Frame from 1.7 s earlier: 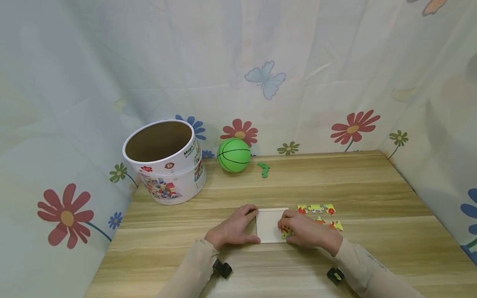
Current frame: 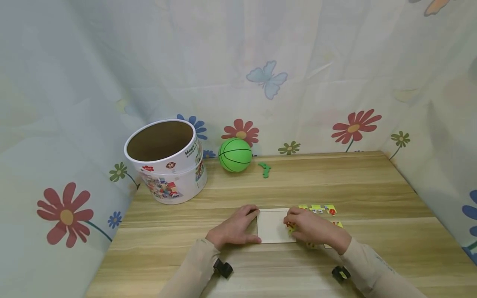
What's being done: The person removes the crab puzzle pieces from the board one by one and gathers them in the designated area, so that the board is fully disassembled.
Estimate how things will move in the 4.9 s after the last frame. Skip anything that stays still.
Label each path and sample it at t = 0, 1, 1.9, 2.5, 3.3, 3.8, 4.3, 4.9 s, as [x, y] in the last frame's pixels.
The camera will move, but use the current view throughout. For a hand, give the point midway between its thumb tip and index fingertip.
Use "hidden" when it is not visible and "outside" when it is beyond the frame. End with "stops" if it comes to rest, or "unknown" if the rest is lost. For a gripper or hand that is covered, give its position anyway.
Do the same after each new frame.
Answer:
yellow crab puzzle piece: [291, 227] [309, 228] [321, 231] [330, 234] [341, 239] [342, 242] [341, 242] hidden
right hand: [283, 227] [301, 227] [312, 231] [320, 232] [332, 237] stops

